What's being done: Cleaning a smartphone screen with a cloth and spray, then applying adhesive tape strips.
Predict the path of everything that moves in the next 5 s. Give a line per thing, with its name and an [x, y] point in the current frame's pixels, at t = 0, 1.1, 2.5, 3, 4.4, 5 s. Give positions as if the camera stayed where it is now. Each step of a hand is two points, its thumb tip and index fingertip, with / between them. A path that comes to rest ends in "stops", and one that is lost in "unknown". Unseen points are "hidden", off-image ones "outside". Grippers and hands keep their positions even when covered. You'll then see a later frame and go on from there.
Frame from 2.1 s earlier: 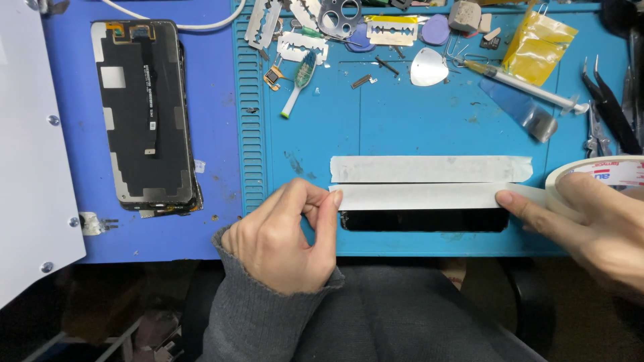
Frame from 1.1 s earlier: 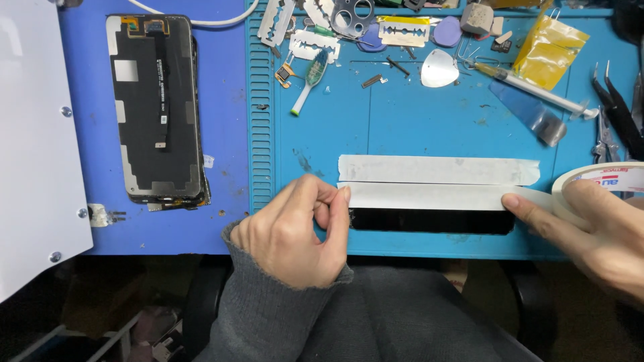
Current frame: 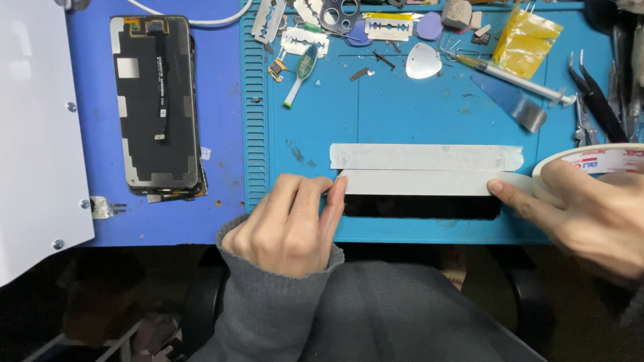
roll of masking tape: [594, 173] [635, 179] hidden hidden outside [596, 265]
left hand: [339, 174]/[322, 189] [529, 287]/[512, 185] [541, 300]/[518, 179] [496, 182]/[508, 194] [490, 158]/[552, 125] [479, 266]/[464, 279]
right hand: [557, 208]/[493, 176] [544, 205]/[515, 174] [540, 185]/[569, 196] [552, 190]/[564, 188] [583, 291]/[560, 256] [491, 304]/[492, 252]

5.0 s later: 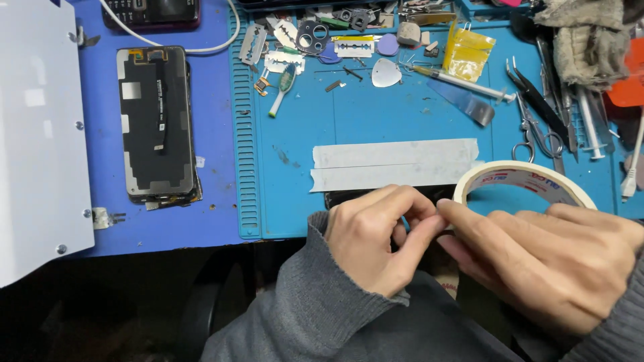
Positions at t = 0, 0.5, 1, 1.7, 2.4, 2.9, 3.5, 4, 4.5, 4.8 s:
roll of masking tape: [523, 195] [478, 228] [543, 191] stops
strip of masking tape: hidden [403, 236] [402, 207] [401, 203] stops
left hand: [437, 216]/[426, 229] [382, 228]/[379, 244] [290, 197]/[290, 218] [302, 199]/[298, 213] [302, 197]/[298, 212] [302, 196]/[297, 209] [302, 197]/[298, 210] [304, 196]/[298, 212] [305, 199]/[296, 210] [305, 202]/[296, 211]
right hand: [450, 246]/[445, 202] [421, 280]/[421, 221] [515, 219]/[496, 232] [526, 218]/[481, 187] [513, 218]/[474, 183] [508, 224]/[471, 189] [505, 220]/[467, 187] [508, 225]/[470, 190] stops

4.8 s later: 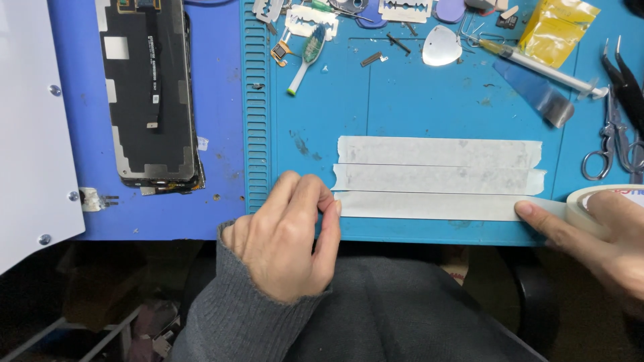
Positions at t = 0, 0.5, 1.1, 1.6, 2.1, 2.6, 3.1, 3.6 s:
roll of masking tape: [614, 211] [615, 213] [617, 203] [635, 202] outside outside outside outside
strip of masking tape: [436, 206] [437, 206] [435, 193] [444, 197] [448, 199] [439, 205] [387, 201] [377, 194]
left hand: [331, 205]/[319, 214] [327, 207]/[317, 217] [308, 215]/[311, 196] [457, 293]/[429, 200] [531, 315]/[563, 218] [531, 301]/[558, 217] [547, 214]/[541, 218] [531, 209]/[536, 216]
right hand: [565, 240]/[525, 197] [574, 238]/[524, 196] [578, 227]/[529, 187] [577, 241]/[533, 185] [555, 252]/[573, 187] [577, 200]/[589, 200] [574, 214]/[605, 225] [606, 229]/[586, 227]

